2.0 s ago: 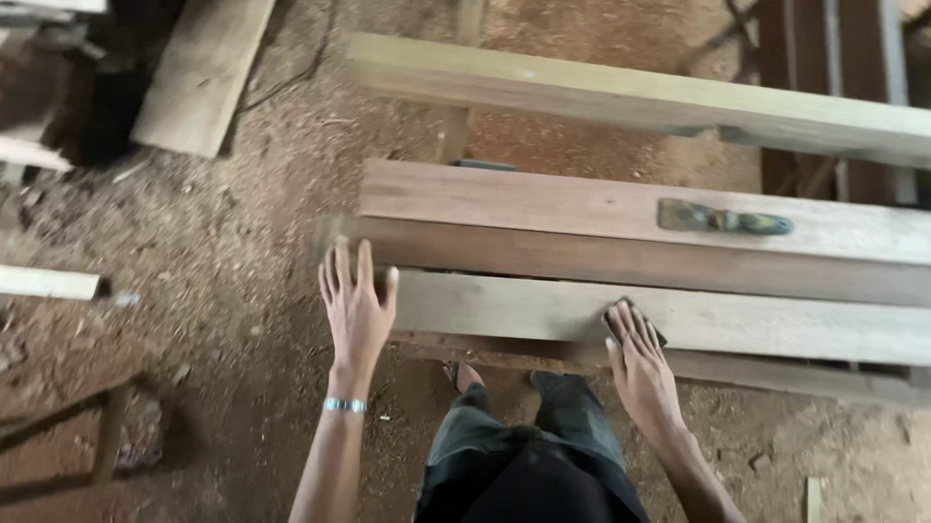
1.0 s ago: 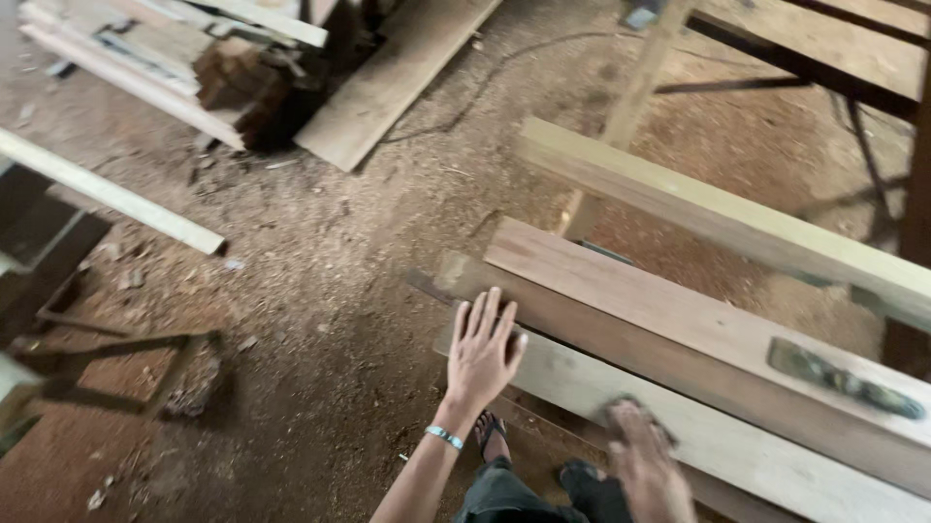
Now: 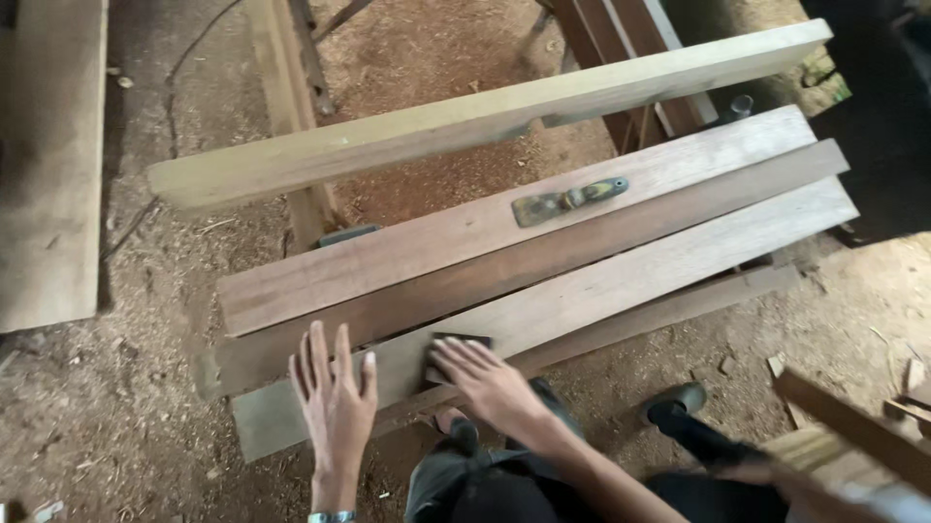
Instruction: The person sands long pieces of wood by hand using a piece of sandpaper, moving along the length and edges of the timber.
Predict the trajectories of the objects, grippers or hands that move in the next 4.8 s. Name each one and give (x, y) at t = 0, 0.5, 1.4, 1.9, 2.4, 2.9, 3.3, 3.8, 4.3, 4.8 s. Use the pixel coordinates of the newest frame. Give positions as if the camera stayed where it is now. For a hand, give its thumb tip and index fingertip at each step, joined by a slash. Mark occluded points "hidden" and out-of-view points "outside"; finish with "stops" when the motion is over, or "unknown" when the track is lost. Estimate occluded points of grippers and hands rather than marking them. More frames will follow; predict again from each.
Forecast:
dark square of sandpaper: (457, 359) (491, 342) (597, 291) (578, 290) (570, 297) (557, 319) (559, 327) (543, 326) (536, 335) (604, 327)
left hand: (370, 355)/(340, 324) (396, 353)/(367, 321) (453, 306)/(413, 286) (438, 314)/(405, 297) (432, 318)/(400, 300) (434, 316)/(403, 296) (437, 324)/(397, 305) (407, 319)/(354, 315) (398, 320)/(355, 318) (397, 320)/(356, 320)
right hand: (467, 378)/(445, 342) (487, 362)/(480, 327) (573, 306)/(568, 273) (565, 317)/(551, 288) (558, 327)/(545, 295) (556, 351)/(542, 318) (576, 377)/(549, 342) (535, 358)/(526, 312) (528, 365)/(515, 320) (601, 366)/(586, 319)

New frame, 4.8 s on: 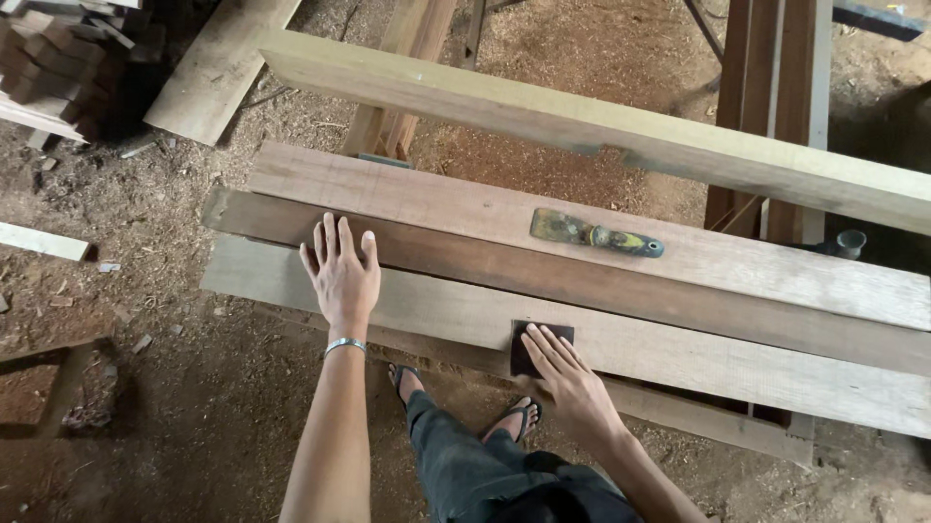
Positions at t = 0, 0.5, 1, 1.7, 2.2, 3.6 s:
dark square of sandpaper: (541, 350) (564, 340) (572, 330) (520, 326) (562, 360) (561, 332)
left hand: (368, 235)/(341, 219) (371, 235)/(343, 218) (373, 235)/(346, 219) (373, 238)/(346, 219) (372, 238)/(346, 222) (377, 242)/(370, 207)
right hand: (516, 383)/(529, 334) (561, 362)/(543, 326) (576, 362)/(546, 328) (503, 349)/(509, 314) (544, 386)/(546, 344) (535, 349)/(532, 306)

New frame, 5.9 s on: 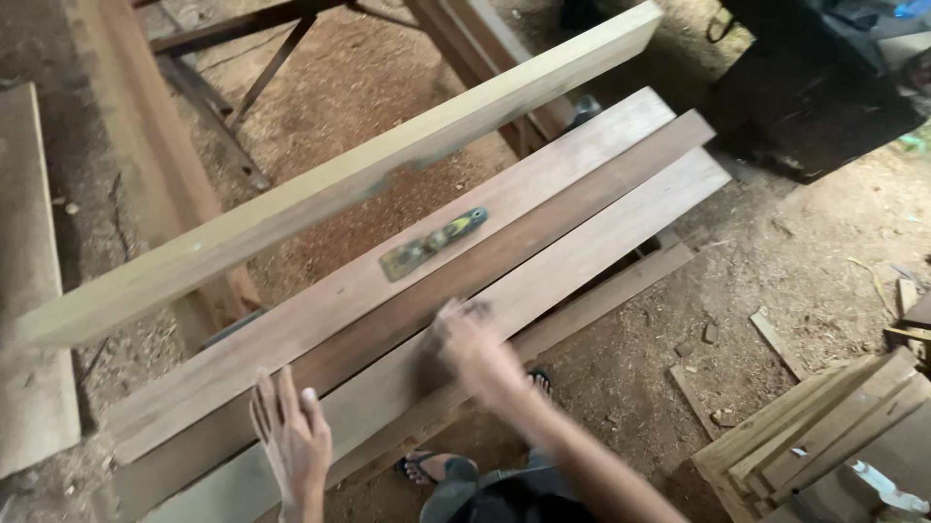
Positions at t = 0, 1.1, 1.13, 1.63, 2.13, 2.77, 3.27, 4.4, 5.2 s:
dark square of sandpaper: (460, 325) (608, 249) (602, 251) (538, 309) (466, 349) (458, 339) (445, 343) (453, 324) (511, 322)
left hand: (306, 393)/(279, 368) (358, 356)/(326, 336) (359, 356)/(327, 335) (394, 377)/(356, 336) (412, 393)/(374, 330) (414, 385)/(377, 326) stops
right hand: (481, 345)/(472, 319) (593, 266)/(587, 244) (585, 265)/(581, 243) (534, 317)/(517, 307) (479, 311)/(471, 302) (458, 349)/(451, 339) (444, 361)/(430, 335) (472, 338)/(466, 312) (511, 344)/(501, 325)

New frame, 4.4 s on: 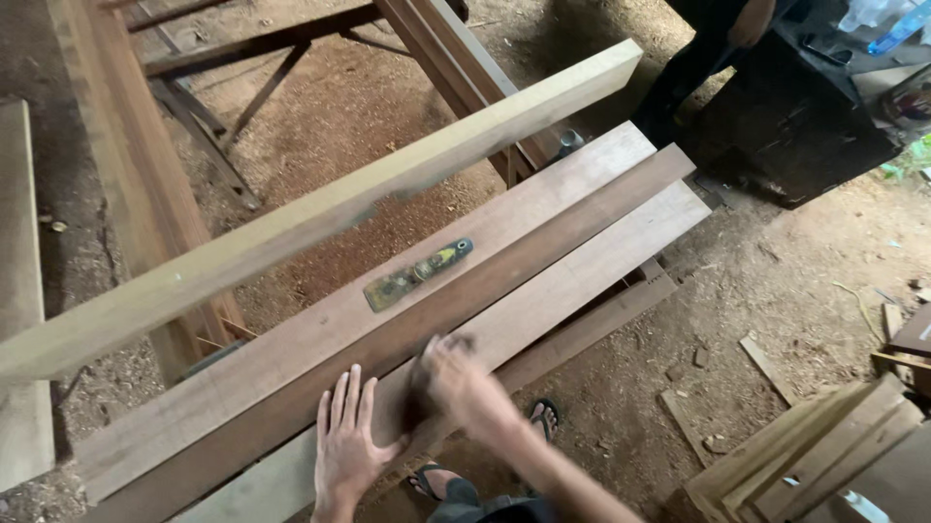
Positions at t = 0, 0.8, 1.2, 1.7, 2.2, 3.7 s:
dark square of sandpaper: (441, 363) (499, 361) (465, 351) (453, 346) (513, 310) (413, 401)
right hand: (459, 378)/(454, 351) (498, 385)/(489, 365) (465, 371)/(460, 341) (447, 361)/(444, 348) (499, 316)/(490, 306) (426, 421)/(410, 390)

